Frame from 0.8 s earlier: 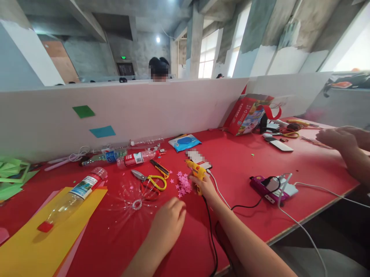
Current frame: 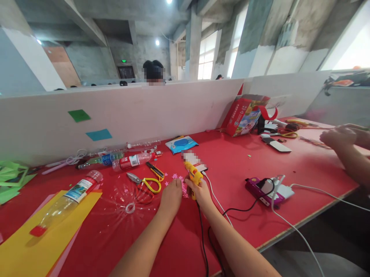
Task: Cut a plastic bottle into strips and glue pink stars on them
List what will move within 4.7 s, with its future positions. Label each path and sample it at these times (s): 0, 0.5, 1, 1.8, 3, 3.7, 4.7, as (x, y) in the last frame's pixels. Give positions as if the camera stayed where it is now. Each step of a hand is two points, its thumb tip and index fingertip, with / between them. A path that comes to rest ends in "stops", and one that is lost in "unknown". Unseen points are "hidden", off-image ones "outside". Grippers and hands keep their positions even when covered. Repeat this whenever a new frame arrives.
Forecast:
yellow hot glue gun: (194, 174) (186, 177) (178, 196) (169, 177) (165, 181) stops
small pink star: hidden (162, 200) (148, 201) (160, 196) (100, 196) (116, 194) (114, 182)
yellow-handled scissors: (145, 182) (145, 182) (145, 182) (145, 182) (145, 182) (137, 178) (133, 171)
black and yellow utility knife: (155, 170) (155, 170) (155, 170) (155, 170) (155, 170) (152, 168) (154, 162)
left hand: (177, 187)/(182, 187) (164, 199)/(160, 201) (148, 201)/(145, 203) (160, 196)/(159, 201) (95, 192)/(95, 193) (115, 192)/(115, 195) (110, 179)/(112, 182)
right hand: (184, 179)/(186, 181) (180, 186)/(178, 186) (169, 210)/(171, 207) (161, 191)/(163, 191) (158, 191)/(160, 188) (157, 190)/(159, 189) (155, 191)/(158, 190)

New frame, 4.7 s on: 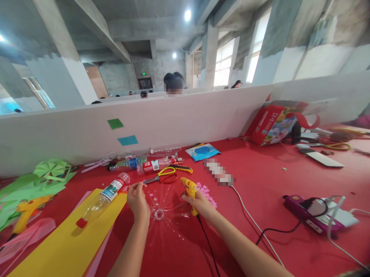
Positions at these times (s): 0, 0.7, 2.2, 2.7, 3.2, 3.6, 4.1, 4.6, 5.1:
yellow hot glue gun: (190, 188) (195, 177) (193, 203) (185, 206) (185, 207) (191, 201) (189, 201) (186, 209) (187, 204)
clear bottle top cut into radiating strips: (159, 214) (165, 203) stops
small pink star: (144, 185) (145, 181) (167, 205) (157, 195) (157, 195) (165, 200) (176, 208) (177, 210) (177, 211)
left hand: (141, 182)/(141, 185) (143, 178)/(142, 178) (164, 208)/(168, 209) (155, 199)/(156, 200) (154, 200)/(155, 201) (162, 204)/(166, 202) (173, 211)/(176, 214) (174, 215)/(178, 213) (175, 215)/(178, 217)
right hand: (182, 198)/(184, 197) (190, 187)/(190, 183) (182, 210)/(182, 211) (179, 215)/(176, 216) (179, 216)/(177, 221) (181, 209)/(180, 207) (181, 208)/(182, 210) (180, 212)/(181, 218) (180, 210)/(182, 213)

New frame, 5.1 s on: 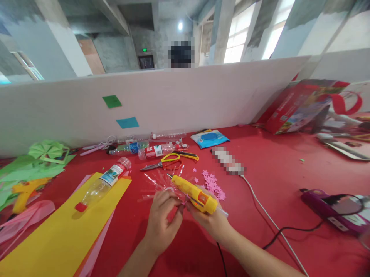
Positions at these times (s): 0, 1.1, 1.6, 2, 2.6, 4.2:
yellow hot glue gun: (194, 195) (191, 200) (191, 199) (200, 188) (190, 162) (178, 163)
small pink star: (183, 202) (160, 185) (160, 185) (156, 183) (170, 177) (167, 176)
left hand: (180, 206)/(185, 209) (157, 191)/(160, 191) (157, 190)/(160, 190) (154, 188)/(157, 188) (166, 181)/(168, 185) (162, 179)/(164, 175)
right hand: (187, 201)/(188, 204) (184, 210)/(187, 214) (185, 209)/(190, 216) (192, 194)/(193, 196) (180, 178)/(179, 174) (172, 173)/(172, 172)

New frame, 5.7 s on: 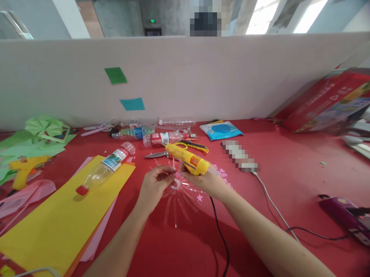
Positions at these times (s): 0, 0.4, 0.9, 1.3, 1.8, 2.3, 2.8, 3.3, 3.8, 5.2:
yellow hot glue gun: (188, 159) (187, 158) (186, 159) (183, 161) (182, 162) (183, 161) (182, 161) (183, 161) (182, 163) (193, 153)
small pink star: (177, 175) (177, 174) (178, 176) (177, 179) (177, 181) (177, 181) (176, 180) (176, 180) (176, 181) (165, 168)
left hand: (176, 175)/(174, 173) (176, 177)/(175, 174) (178, 178)/(176, 175) (176, 177)/(175, 175) (175, 177)/(175, 175) (174, 173)/(174, 175) (174, 172)/(173, 176) (174, 172)/(174, 175) (175, 174)/(174, 177) (163, 170)/(161, 161)
right hand: (182, 171)/(182, 171) (183, 170)/(183, 170) (183, 172)/(183, 168) (181, 175)/(183, 172) (180, 175)/(183, 173) (181, 174)/(183, 172) (181, 174)/(183, 172) (180, 174)/(185, 173) (180, 175)/(185, 174) (188, 164)/(187, 163)

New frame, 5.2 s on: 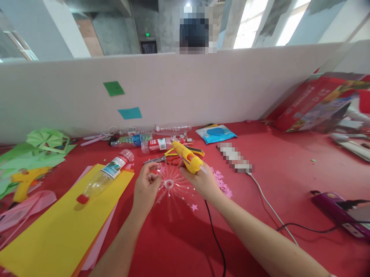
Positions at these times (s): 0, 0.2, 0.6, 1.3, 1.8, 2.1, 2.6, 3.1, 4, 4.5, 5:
yellow hot glue gun: (188, 157) (192, 154) (213, 159) (234, 155) (229, 158) (225, 159) (222, 160) (223, 168) (217, 174) (217, 172) (219, 181)
small pink star: (194, 207) (194, 207) (194, 207) (194, 207) (194, 207) (194, 207) (194, 207) (194, 207) hidden hidden (198, 200)
left hand: (161, 175)/(159, 166) (161, 176)/(160, 167) (157, 175)/(156, 165) (203, 224)/(206, 226) (191, 213)/(193, 213) (194, 220)/(193, 218) (191, 216)/(193, 215) (188, 206)/(188, 208) (195, 220)/(194, 219) (193, 220)/(194, 220) (195, 203)/(196, 209)
right hand: (183, 168)/(182, 167) (185, 164)/(185, 164) (202, 167)/(202, 167) (222, 159)/(220, 161) (218, 162)/(216, 164) (215, 165)/(214, 167) (212, 167)/(214, 172) (215, 174)/(215, 177) (210, 181)/(211, 184) (211, 180)/(210, 181) (209, 193)/(209, 193)

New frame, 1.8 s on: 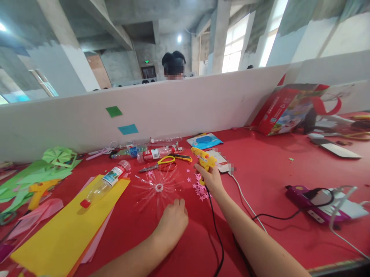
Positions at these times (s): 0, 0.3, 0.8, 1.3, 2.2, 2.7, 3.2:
yellow hot glue gun: (205, 160) (201, 161) (199, 162) (200, 169) (196, 174) (196, 173) (194, 179)
small pink star: (182, 208) (182, 208) (182, 208) (182, 208) hidden hidden (181, 198)
left hand: (178, 212)/(181, 213) (182, 219)/(181, 217) (178, 215)/(181, 215) (174, 205)/(175, 207) (182, 219)/(182, 219) (180, 218)/(181, 219) (177, 199)/(178, 204)
right hand: (195, 164)/(196, 167) (193, 166)/(195, 169) (191, 168)/(194, 173) (193, 174)/(195, 177) (190, 180)/(192, 184) (190, 180)/(192, 181) (186, 189)/(187, 190)

